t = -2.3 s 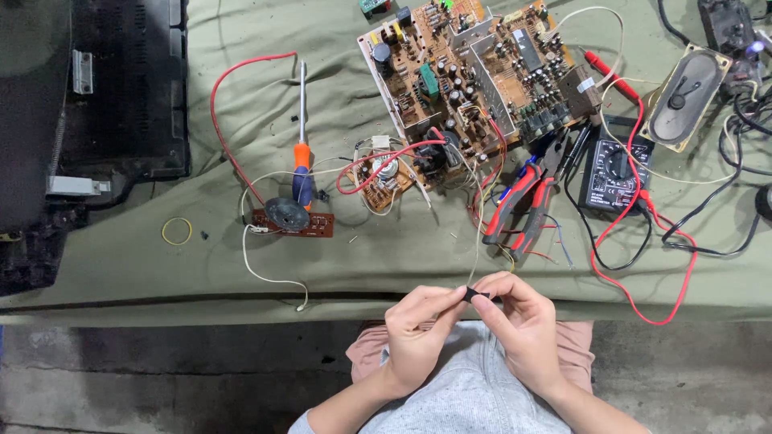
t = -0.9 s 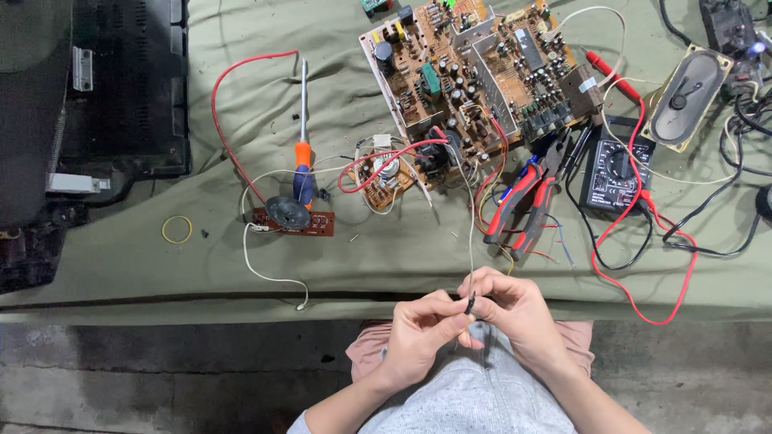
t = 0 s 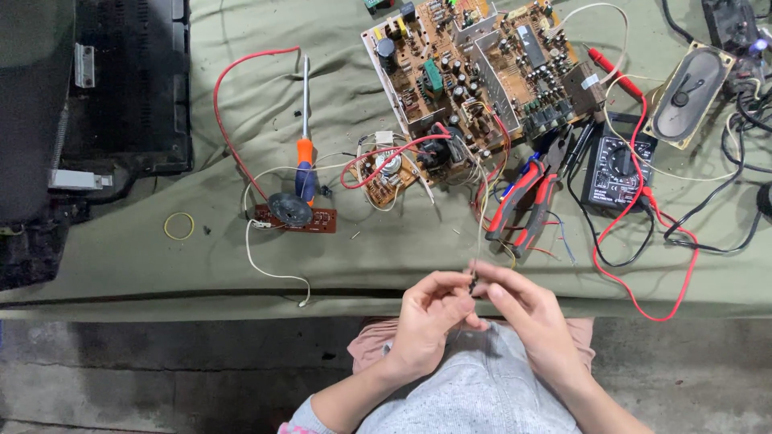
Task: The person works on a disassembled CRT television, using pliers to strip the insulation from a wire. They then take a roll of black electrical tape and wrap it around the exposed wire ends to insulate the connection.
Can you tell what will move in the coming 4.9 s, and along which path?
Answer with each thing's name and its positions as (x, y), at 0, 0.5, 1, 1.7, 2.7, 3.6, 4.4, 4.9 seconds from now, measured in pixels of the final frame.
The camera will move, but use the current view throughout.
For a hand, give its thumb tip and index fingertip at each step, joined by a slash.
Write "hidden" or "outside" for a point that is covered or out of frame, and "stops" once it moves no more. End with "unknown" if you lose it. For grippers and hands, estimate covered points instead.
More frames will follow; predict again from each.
thin white wire: (478, 247) (499, 244) (498, 241) (496, 248) (476, 251) (469, 253) (491, 252) (491, 250)
piece of black electrical tape: (473, 285) (509, 284) (520, 296) (512, 298) (490, 300) (478, 308) (490, 296) (498, 298)
left hand: (469, 303)/(468, 281) (518, 302)/(501, 276) (517, 297)/(527, 255) (512, 298)/(520, 274) (487, 305)/(491, 265) (476, 316)/(489, 274) (455, 281)/(467, 261) (490, 290)/(503, 305)
right hand: (489, 289)/(478, 270) (519, 304)/(518, 305) (533, 316)/(529, 320) (517, 316)/(510, 342) (502, 316)/(490, 312) (495, 315)/(485, 312) (512, 311)/(494, 314) (511, 314)/(491, 321)

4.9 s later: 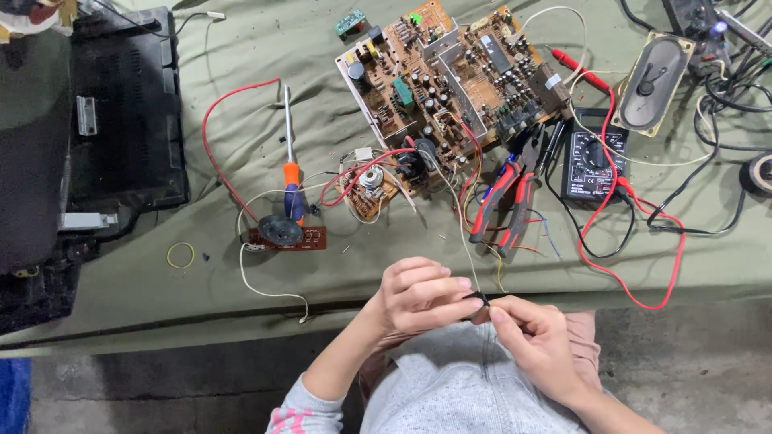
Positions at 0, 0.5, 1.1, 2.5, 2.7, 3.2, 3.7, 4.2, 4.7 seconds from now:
thin white wire: (468, 252) (471, 250) (460, 248) (462, 218) (485, 235) (490, 241) (492, 232) (463, 215) (474, 247)
piece of black electrical tape: (478, 298) (498, 296) (494, 300) (505, 290) (520, 278) (522, 278) (506, 287) (492, 296) (495, 298)
left hand: (466, 290)/(478, 304) (480, 309)/(491, 305) (496, 321)/(488, 310) (507, 277)/(530, 237) (504, 290)/(517, 277) (514, 298)/(527, 284) (514, 285)/(517, 274) (498, 289)/(502, 276) (504, 278)/(481, 299)
right hand: (494, 313)/(477, 321) (500, 314)/(487, 334) (501, 311)/(490, 331) (514, 303)/(515, 304) (522, 297)/(520, 302) (524, 304)/(517, 309) (523, 302)/(520, 292) (508, 310)/(502, 315) (512, 314)/(498, 335)

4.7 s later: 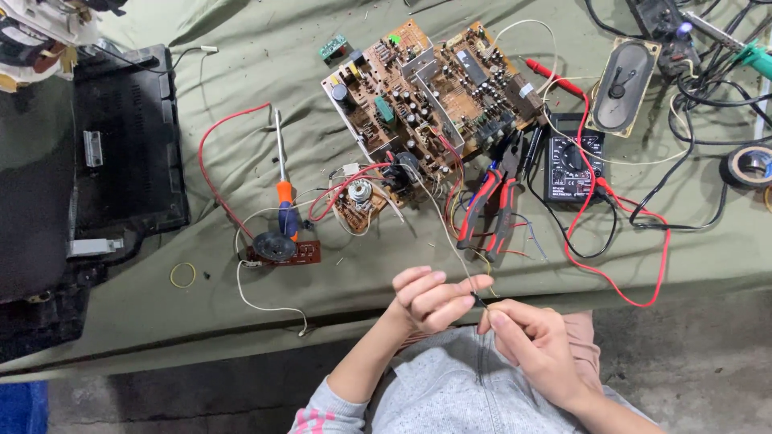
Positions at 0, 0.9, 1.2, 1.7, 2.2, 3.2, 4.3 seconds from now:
thin white wire: (456, 252) (455, 251) (446, 239) (436, 242) (439, 230) (456, 249) (459, 249)
piece of black electrical tape: (479, 300) hidden hidden hidden (476, 303) hidden (496, 301)
left hand: (488, 280)/(464, 302) (485, 298)/(484, 295) (479, 277)/(463, 296) (474, 283)/(459, 302) (474, 297)/(499, 255) (478, 297)/(477, 292) (484, 297)/(490, 295)
right hand: (495, 315)/(484, 337) (499, 310)/(495, 305) (494, 305)/(495, 296) (491, 310)/(489, 299) (487, 321)/(489, 323) (491, 318)/(488, 324) (508, 306)/(506, 338)

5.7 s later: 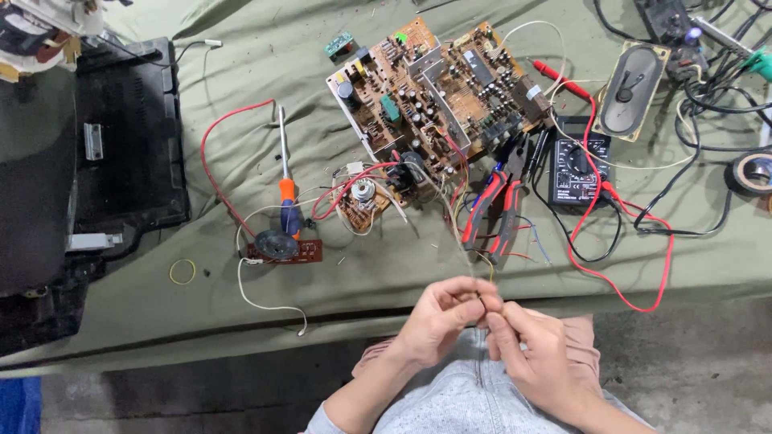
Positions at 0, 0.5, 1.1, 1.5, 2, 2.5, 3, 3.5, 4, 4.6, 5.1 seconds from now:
left hand: (482, 304)/(491, 285) (478, 299)/(475, 306) (473, 301)/(466, 314) (473, 298)/(463, 312) (470, 301)/(462, 313) (464, 291)/(464, 301) (474, 298)/(489, 299) (475, 295)/(463, 300) (483, 298)/(492, 298) (491, 296)/(488, 303) (490, 300)/(483, 305)
right hand: (494, 318)/(486, 332) (479, 325)/(477, 341) (477, 327)/(466, 333) (479, 324)/(480, 345) (479, 327)/(466, 339) (484, 312)/(477, 303) (487, 322)/(470, 339) (484, 320)/(473, 327) (492, 312)/(475, 323) (495, 308)/(491, 307) (492, 310)/(490, 306)

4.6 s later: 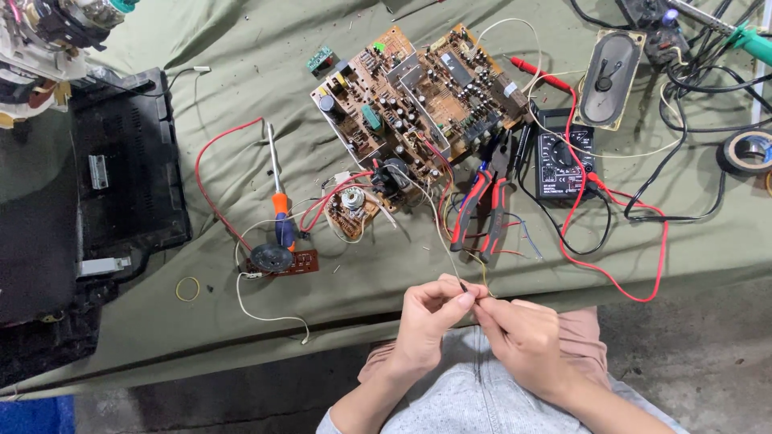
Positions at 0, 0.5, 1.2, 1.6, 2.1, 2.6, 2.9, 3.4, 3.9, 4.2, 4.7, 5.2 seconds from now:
thin white wire: (448, 252) (450, 252) (442, 256) (442, 256) (441, 258) (446, 258) (436, 256) (428, 251) (400, 261) (399, 267) (390, 277) (368, 281)
piece of black electrical tape: (464, 287) (465, 291) (464, 300) (463, 306) (462, 303) (462, 295) (455, 294) (441, 283) (423, 292) (411, 297) (391, 307) (371, 304)
left hand: (474, 297)/(472, 305) (473, 302)/(467, 307) (455, 293)/(458, 268) (458, 299)/(463, 271) (462, 295)/(442, 285) (463, 303)/(464, 296) (460, 301)/(451, 307) (443, 289)/(433, 282) (417, 298)/(395, 279) (404, 301)/(389, 293) (399, 302)/(384, 275) (432, 379)/(441, 353)
right hand: (478, 309)/(475, 309) (476, 311)/(474, 307) (468, 312)/(461, 320) (470, 311)/(468, 326) (469, 309)/(479, 322) (474, 308)/(472, 311) (468, 314)/(467, 312) (465, 313)/(461, 311) (466, 317)/(444, 311) (468, 316)/(451, 315) (510, 301)/(477, 297) (466, 352)/(465, 340)

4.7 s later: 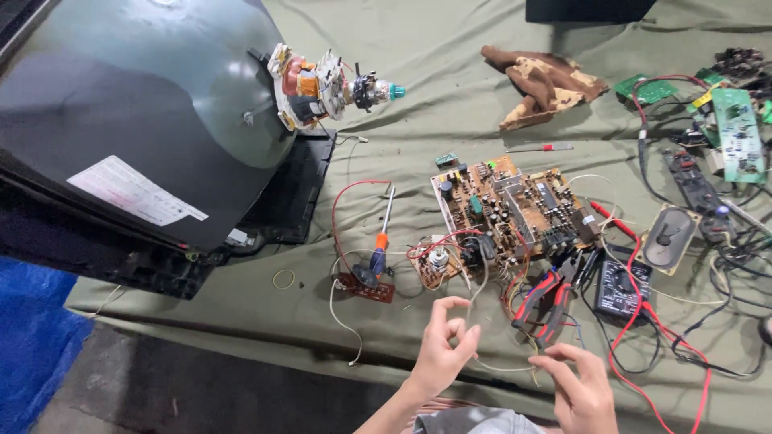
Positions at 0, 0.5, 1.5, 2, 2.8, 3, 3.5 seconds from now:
thin white wire: (469, 313) (454, 308) (449, 324) (440, 312) (469, 276) stops
piece of black electrical tape: (468, 333) (447, 330) (452, 347) (443, 338) hidden hidden hidden
red and gray handled pliers: (554, 295) (554, 295) (554, 295) (554, 295) (554, 295) (557, 290) (587, 296)
left hand: (477, 329)/(468, 307) (505, 378)/(515, 363) (501, 377)/(520, 378) (502, 363)/(508, 359) (484, 294)/(493, 295) (485, 295)/(494, 296) (490, 303)/(499, 302)
right hand: (560, 376)/(533, 360) (517, 399)/(520, 385) (520, 375)/(523, 367) (520, 369)/(521, 365) (530, 330)/(511, 312) (524, 328)/(518, 320) (611, 348)/(585, 322)

